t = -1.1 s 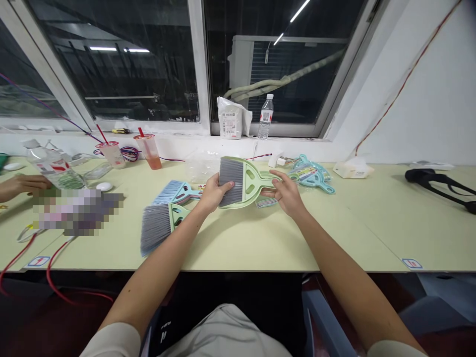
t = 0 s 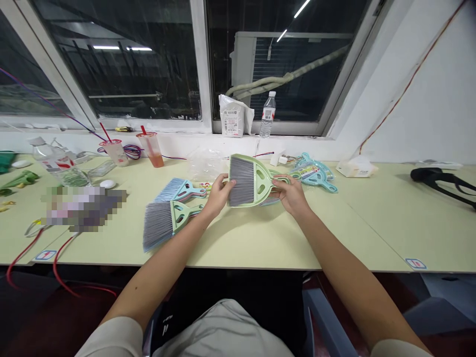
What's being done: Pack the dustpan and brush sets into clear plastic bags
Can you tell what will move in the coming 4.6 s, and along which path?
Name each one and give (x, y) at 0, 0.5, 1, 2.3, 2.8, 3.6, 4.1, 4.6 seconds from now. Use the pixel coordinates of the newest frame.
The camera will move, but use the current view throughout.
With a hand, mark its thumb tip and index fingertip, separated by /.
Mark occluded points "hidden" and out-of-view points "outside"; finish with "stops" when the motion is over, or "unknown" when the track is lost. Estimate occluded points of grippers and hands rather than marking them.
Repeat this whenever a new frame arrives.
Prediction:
green hand brush with grey bristles: (254, 181) (263, 178) (262, 180) (261, 182) (261, 182) (259, 185) stops
yellow printed label card: (210, 185) (210, 185) (213, 186) (214, 186) (210, 186) (251, 188) (251, 186) (250, 181)
left hand: (235, 179)/(234, 177) (228, 192)/(231, 187) (236, 195)/(235, 186) (235, 195)/(236, 190) (229, 189)/(233, 186) (243, 190)/(250, 192) (248, 193)/(253, 194) (239, 189)/(247, 189)
right hand: (272, 182)/(277, 178) (283, 179)/(288, 177) (282, 179)/(287, 176) (281, 180)/(285, 177) stops

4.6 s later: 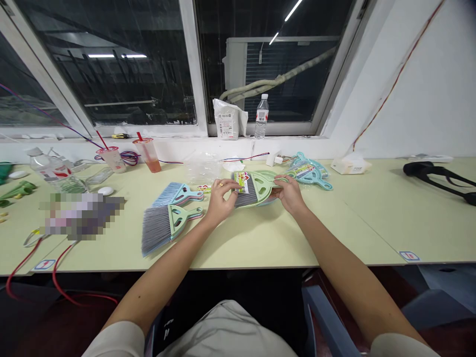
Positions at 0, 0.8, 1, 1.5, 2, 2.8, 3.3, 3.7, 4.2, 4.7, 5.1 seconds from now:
green hand brush with grey bristles: (254, 186) (254, 188) (253, 190) (255, 188) (254, 189) (252, 191) (251, 192) (251, 192) (247, 186) (217, 175) (182, 185)
green dustpan: (256, 192) (255, 193) (255, 194) (256, 194) (255, 195) (254, 197) (253, 198) (253, 198) (249, 192) (218, 181) (183, 190)
yellow printed label card: (241, 182) (212, 178) (237, 171) (242, 183) (243, 189) (244, 193) (243, 194) (243, 194) (238, 186) (208, 175) (173, 185)
left hand: (235, 191)/(243, 190) (203, 173)/(207, 175) (230, 186)/(234, 187) (242, 195)/(247, 198) (237, 195)/(243, 191) (237, 200)/(245, 190) (235, 200)/(244, 190) (235, 200)/(244, 190) (226, 183)/(226, 183) (196, 176)/(198, 170) (160, 188)/(164, 183)
right hand: (273, 181)/(277, 177) (274, 181)/(278, 177) (272, 182)/(276, 178) (273, 181)/(277, 178) (272, 183)/(275, 179) (269, 184)/(272, 180) (268, 185)/(271, 181) (268, 185)/(271, 181) (267, 183)/(271, 180) (253, 157)/(254, 160) (216, 161)/(218, 161)

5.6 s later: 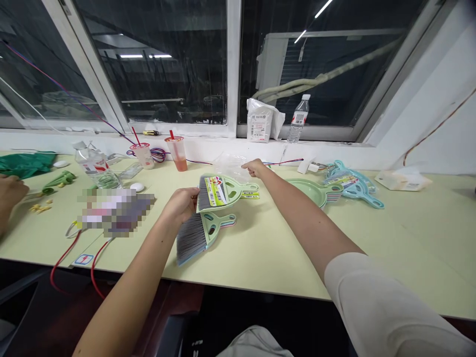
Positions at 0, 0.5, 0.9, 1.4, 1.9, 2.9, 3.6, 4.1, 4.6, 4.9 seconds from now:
green hand brush with grey bristles: (223, 190) (234, 184) (250, 180) (264, 183) (261, 181) (258, 184) (267, 187) (274, 191) (275, 192) (279, 190)
green dustpan: (224, 196) (234, 190) (251, 184) (264, 188) (263, 186) (259, 189) (267, 192) (274, 197) (276, 197) (280, 196)
yellow printed label card: (215, 190) (224, 184) (242, 179) (256, 182) (254, 181) (251, 185) (259, 188) (265, 191) (267, 192) (271, 191)
clear plastic bag: (232, 166) (271, 157) (302, 175) (300, 190) (298, 190) (291, 190) (279, 192) (276, 194) stops
left hand: (203, 191)/(205, 187) (211, 185)/(214, 181) (229, 179)/(229, 176) (246, 181)/(243, 181) (245, 183)/(241, 181) (242, 185)/(240, 186) (246, 189)/(247, 186) (251, 191)/(256, 188) (254, 190)/(255, 187) (253, 189)/(249, 189)
right hand: (241, 168)/(247, 164) (287, 160)/(294, 161) (317, 173)/(327, 176) (316, 179)/(324, 182) (313, 180)/(320, 183) (313, 181)/(322, 182) (305, 186)/(313, 187) (301, 188)/(308, 188) (306, 185)/(305, 184) (307, 186)/(309, 184)

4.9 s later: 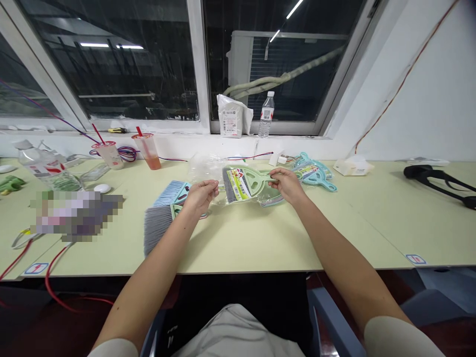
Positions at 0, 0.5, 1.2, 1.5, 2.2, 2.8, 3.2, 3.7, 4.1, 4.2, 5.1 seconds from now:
green hand brush with grey bristles: (246, 182) (249, 173) (232, 184) (243, 198) (243, 199) (243, 202) (244, 210) (245, 211) (240, 204) (241, 202) (247, 197)
green dustpan: (247, 187) (250, 177) (232, 189) (243, 202) (243, 203) (243, 206) (244, 214) (244, 215) (241, 208) (242, 206) (247, 201)
yellow printed label card: (239, 183) (241, 173) (227, 180) (240, 191) (241, 191) (241, 195) (235, 201) (236, 202) (237, 196) (240, 194) (244, 189)
clear plastic bag: (239, 185) (238, 174) (227, 185) (243, 199) (243, 200) (242, 203) (243, 210) (243, 211) (240, 204) (241, 202) (245, 197)
left hand: (221, 183)/(217, 182) (208, 172)/(208, 177) (215, 181)/(209, 179) (224, 187)/(219, 180) (221, 183)/(219, 184) (227, 189)/(220, 188) (227, 191)/(225, 189) (232, 195)/(232, 191) (222, 189)/(221, 186) (220, 187)/(219, 185) (221, 184)/(221, 175)
right hand: (270, 177)/(271, 174) (275, 177)/(276, 172) (258, 187)/(261, 187) (261, 178)/(263, 171) (256, 183)/(263, 184) (257, 187)/(257, 185) (242, 197)/(233, 198) (239, 196)/(233, 198) (252, 189)/(250, 194) (259, 186)/(258, 189) (263, 179)/(262, 174)

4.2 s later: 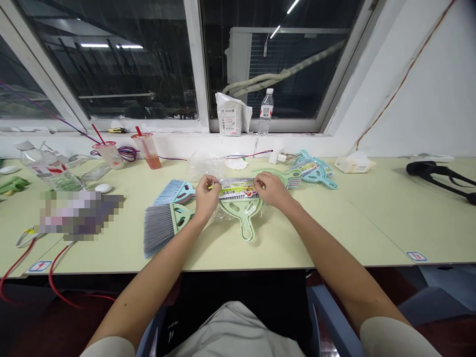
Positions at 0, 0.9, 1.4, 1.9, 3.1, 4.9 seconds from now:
green hand brush with grey bristles: (239, 200) (245, 195) (248, 194) (248, 194) (243, 194) (265, 164)
green dustpan: (240, 204) (245, 199) (248, 198) (248, 198) (243, 198) (266, 168)
yellow printed label card: (238, 192) (242, 187) (245, 187) (245, 186) (240, 187) (260, 165)
clear plastic bag: (239, 200) (244, 195) (246, 195) (247, 194) (241, 194) (263, 165)
green dustpan: (278, 178) hidden hidden hidden hidden (272, 188)
stack of pastel dustpans: (289, 185) (289, 185) (289, 185) (289, 185) (289, 185) (287, 200)
left hand: (218, 186)/(217, 183) (219, 182)/(219, 174) (224, 180)/(213, 182) (225, 178)/(218, 185) (222, 183)/(221, 189) (277, 212)/(276, 209)
right hand: (257, 184)/(257, 187) (262, 178)/(261, 172) (267, 174)/(266, 168) (267, 172)/(268, 169) (262, 171)/(269, 182) (282, 165)/(280, 160)

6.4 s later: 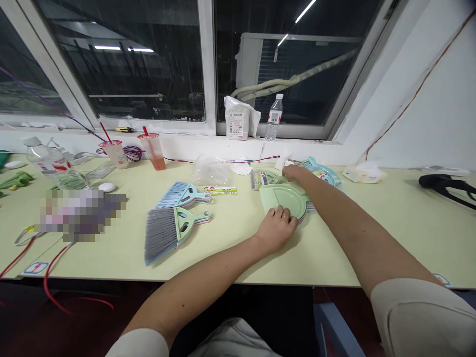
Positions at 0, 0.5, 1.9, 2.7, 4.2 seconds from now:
green hand brush with grey bristles: (175, 226) (175, 226) (167, 222) (235, 187) (253, 188)
green dustpan: (284, 200) (283, 201) (275, 205) (250, 207) (254, 194)
stack of pastel dustpans: (301, 212) (301, 213) (289, 220) stops
left hand: (287, 226)/(289, 221) (287, 226)/(287, 222) (197, 223)/(196, 220) (264, 191)/(267, 185) (240, 181)/(239, 183)
right hand: (283, 184)/(282, 175) (281, 167)/(278, 162) (282, 192)/(280, 185) (271, 196)/(266, 190) (268, 195)/(273, 198)

